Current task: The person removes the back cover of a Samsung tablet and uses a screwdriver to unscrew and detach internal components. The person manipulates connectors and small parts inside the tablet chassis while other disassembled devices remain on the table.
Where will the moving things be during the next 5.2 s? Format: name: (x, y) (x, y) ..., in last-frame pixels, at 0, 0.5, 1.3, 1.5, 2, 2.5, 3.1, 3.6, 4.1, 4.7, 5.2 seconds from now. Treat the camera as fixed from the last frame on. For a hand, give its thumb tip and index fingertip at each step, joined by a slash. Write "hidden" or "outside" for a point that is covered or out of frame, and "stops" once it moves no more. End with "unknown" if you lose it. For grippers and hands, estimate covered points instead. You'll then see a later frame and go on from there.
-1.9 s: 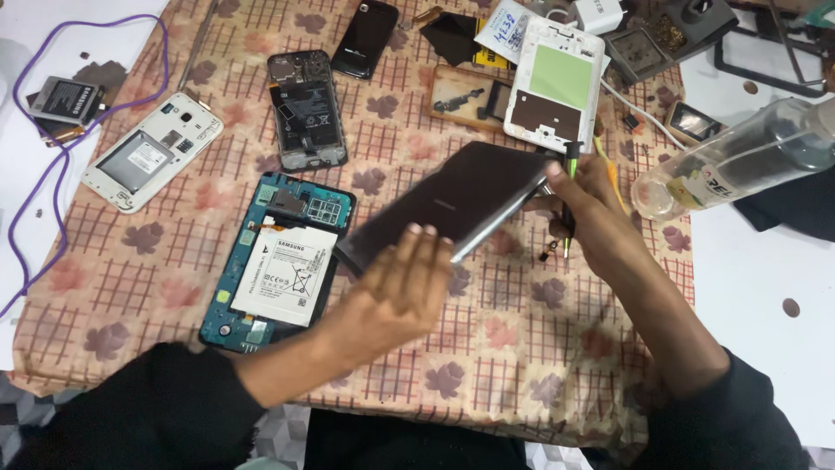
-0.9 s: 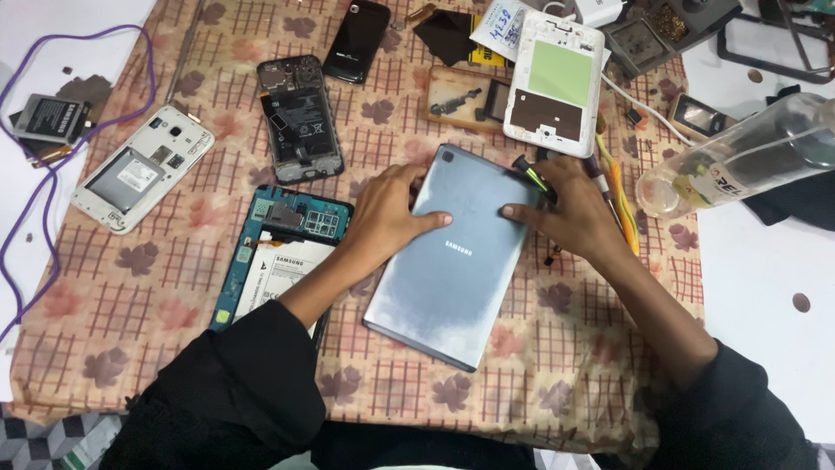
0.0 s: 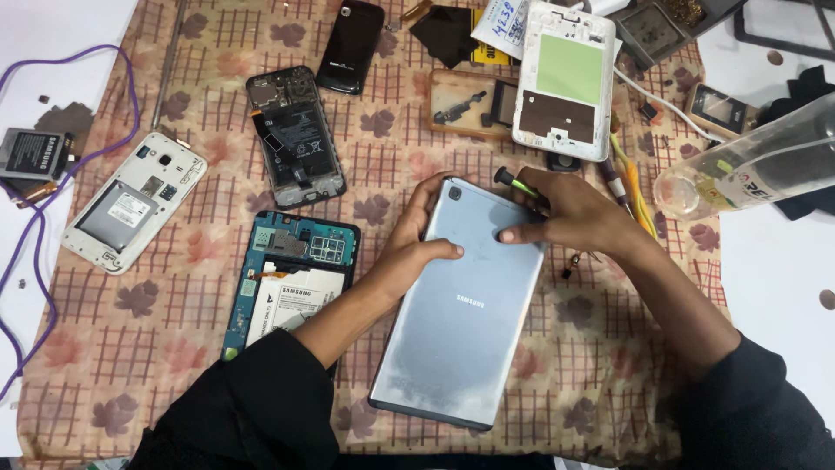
Samsung tablet with yellow-edged battery: (463, 304) (461, 306) (464, 278) (464, 264) (465, 258) (481, 287) (503, 276) (494, 281) (485, 288) (482, 276) (482, 283)
grey Samsung tablet back cover: (463, 302) (461, 303) (462, 275) (463, 261) (464, 258) (481, 288) (505, 279) (498, 281) (497, 280) (554, 211) (621, 122)
green and black screwdriver: (528, 192) (506, 185) (596, 157) (568, 301) (506, 426) (467, 370) (568, 384) (553, 403) (554, 410) (659, 310) (721, 234)
left hand: (458, 253)/(456, 176) (455, 253)/(457, 177) (438, 227)/(424, 165) (443, 212)/(432, 155) (445, 212)/(444, 174) (450, 212)/(431, 159) (480, 242)/(457, 154) (468, 238)/(448, 149) (452, 243)/(441, 159) (442, 241)/(414, 167) (447, 241)/(407, 177)
right hand: (503, 243)/(523, 209) (482, 239)/(494, 194) (576, 138)/(564, 170) (568, 295)/(549, 302) (501, 448)/(479, 415) (450, 409)/(464, 380) (531, 431)/(571, 398) (519, 439)/(554, 410) (522, 418)/(544, 419) (593, 333)/(630, 330) (685, 212)/(695, 246)

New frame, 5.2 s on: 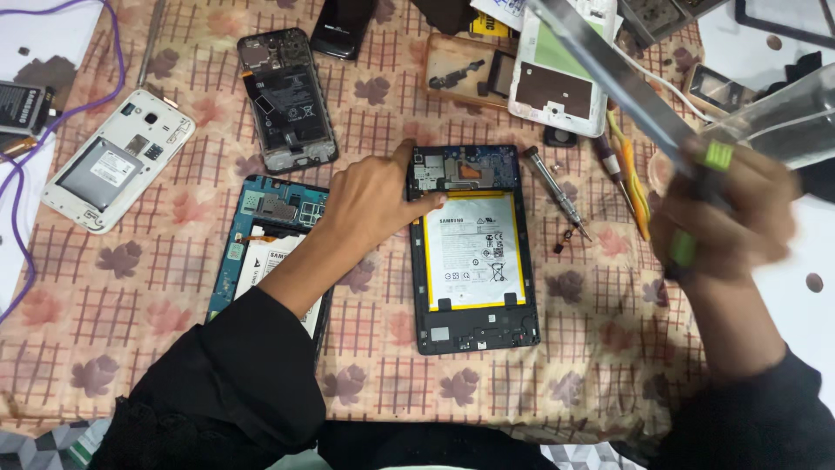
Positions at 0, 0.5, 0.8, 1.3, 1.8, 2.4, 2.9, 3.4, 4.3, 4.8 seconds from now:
grey Samsung tablet back cover: (613, 76) (563, 56) (567, 42) stops
green and black screwdriver: (705, 189) (570, 120) (578, 107) (549, 119) (533, 138) (530, 144) stops
left hand: (439, 205)/(400, 140) (440, 202)/(399, 139) (440, 202)/(400, 139) (459, 219)/(455, 164) stops
right hand: (671, 169)/(679, 201) (549, 149)/(568, 117) (559, 132)/(574, 91) (536, 136)/(546, 106) (527, 148)/(563, 105) (523, 157)/(556, 118) (523, 155)/(553, 111) (526, 156)/(560, 108) (524, 163)/(559, 121) (538, 156)/(562, 120)

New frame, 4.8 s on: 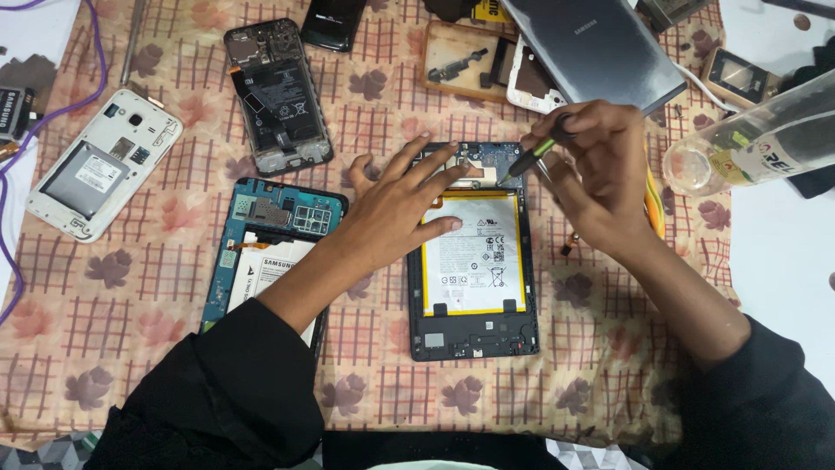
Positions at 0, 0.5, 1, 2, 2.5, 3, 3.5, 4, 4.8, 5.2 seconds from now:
green and black screwdriver: (535, 153) (532, 153) (548, 152) (493, 105) (491, 104) (488, 108) (487, 111) (487, 110) (483, 107) (477, 108)
left hand: (458, 227)/(462, 170) (457, 228)/(464, 171) (469, 225)/(472, 179) (369, 173)/(380, 161) (436, 203)/(432, 178) (439, 202)/(435, 172) stops
right hand: (546, 163)/(573, 127) (533, 166)/(567, 126) (535, 161)/(591, 112) (491, 115)/(531, 65) (484, 124)/(519, 70) (492, 123)/(518, 77) (480, 120)/(514, 79) (489, 127)/(516, 85) (479, 124)/(512, 75) (464, 130)/(498, 73)

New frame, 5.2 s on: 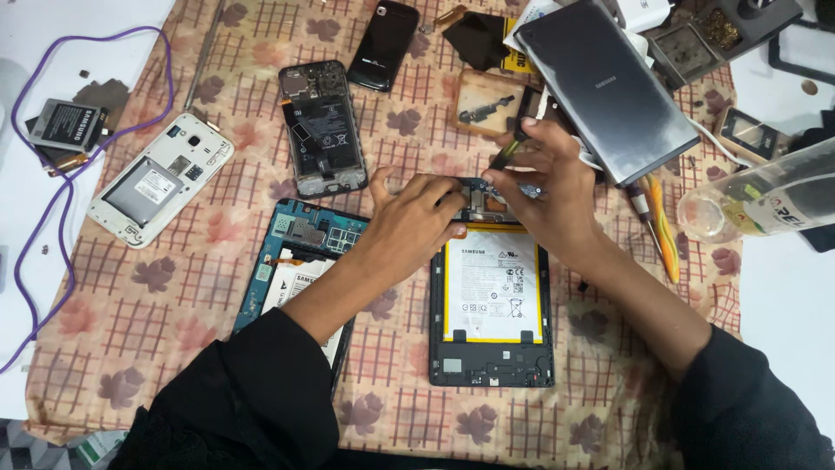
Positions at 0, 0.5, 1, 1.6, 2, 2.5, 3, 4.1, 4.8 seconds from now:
green and black screwdriver: (509, 149) (518, 145) (529, 146) (535, 159) (582, 150) (561, 169) (552, 158) (540, 158) (541, 162)
left hand: (462, 230)/(461, 201) (461, 231)/(458, 202) (470, 240)/(465, 183) (469, 224)/(464, 206) (477, 249)/(475, 247) (380, 208)/(400, 185) (420, 201)/(444, 184) (486, 267)/(489, 223) (485, 259)/(493, 219)
right hand: (494, 168)/(531, 119) (517, 163)/(550, 117) (517, 162)/(568, 110) (519, 180)/(581, 121) (559, 172)/(638, 115) (546, 186)/(598, 140) (536, 173)/(590, 129) (535, 173)/(569, 128) (544, 171)/(578, 142)

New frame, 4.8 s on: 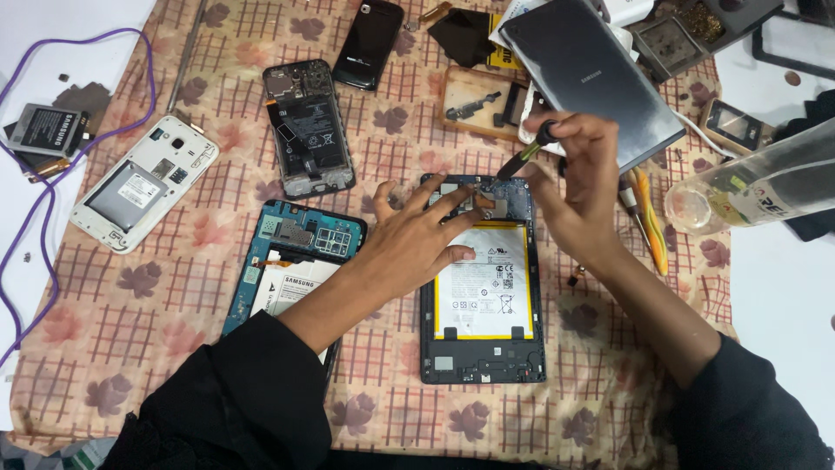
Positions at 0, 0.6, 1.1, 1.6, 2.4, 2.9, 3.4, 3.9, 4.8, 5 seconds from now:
green and black screwdriver: (523, 157) (523, 156) (522, 154) (522, 155) (572, 133) (568, 138) (561, 143) (560, 142) (561, 148) (555, 156)
left hand: (473, 256)/(479, 217) (473, 259)/(479, 218) (473, 257)/(480, 220) (472, 258)/(481, 217) (396, 192)/(402, 184) (368, 203)/(394, 195) (448, 228)/(455, 211) (456, 238)/(450, 211) stops
right hand: (526, 166)/(557, 135) (527, 171)/(552, 133) (514, 172)/(548, 125) (509, 171)/(546, 126) (554, 152)/(616, 101) (555, 151)/(600, 97) (549, 152)/(589, 105) (551, 162)/(589, 107) (551, 155)/(589, 117) (555, 158)/(583, 123)

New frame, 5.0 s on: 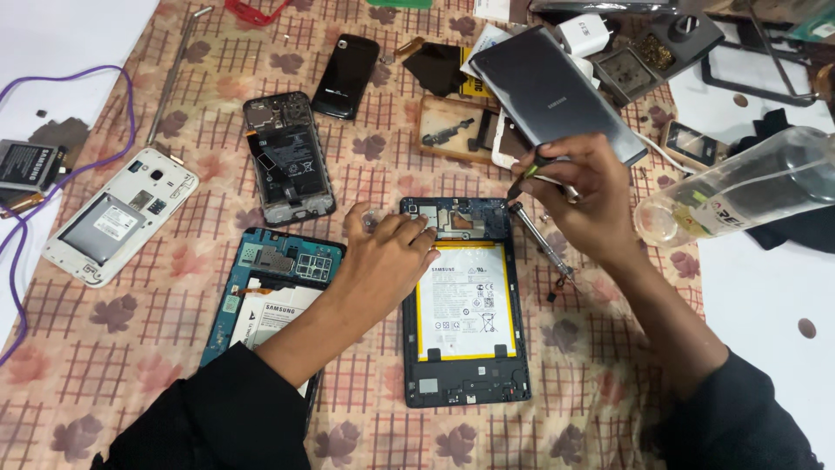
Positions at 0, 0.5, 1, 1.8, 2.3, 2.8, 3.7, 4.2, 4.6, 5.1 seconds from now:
green and black screwdriver: (526, 176) (536, 162) (539, 159) (533, 163) (528, 165) (539, 169) (499, 199) (494, 213) (501, 206) (497, 204)
left hand: (432, 256)/(427, 234) (434, 255)/(427, 233) (434, 255)/(427, 233) (433, 250)/(428, 231) (433, 252)/(429, 233) (443, 250)/(435, 223) (356, 226)/(374, 212) (443, 264)/(437, 248) stops
right hand: (526, 179)/(549, 145) (528, 181)/(562, 131) (541, 164)/(571, 115) (541, 181)/(561, 131) (519, 180)/(551, 130) (530, 181)/(581, 129) (491, 215)/(521, 173) (488, 224)/(510, 185) (494, 230)/(520, 188) (491, 219)/(517, 180)

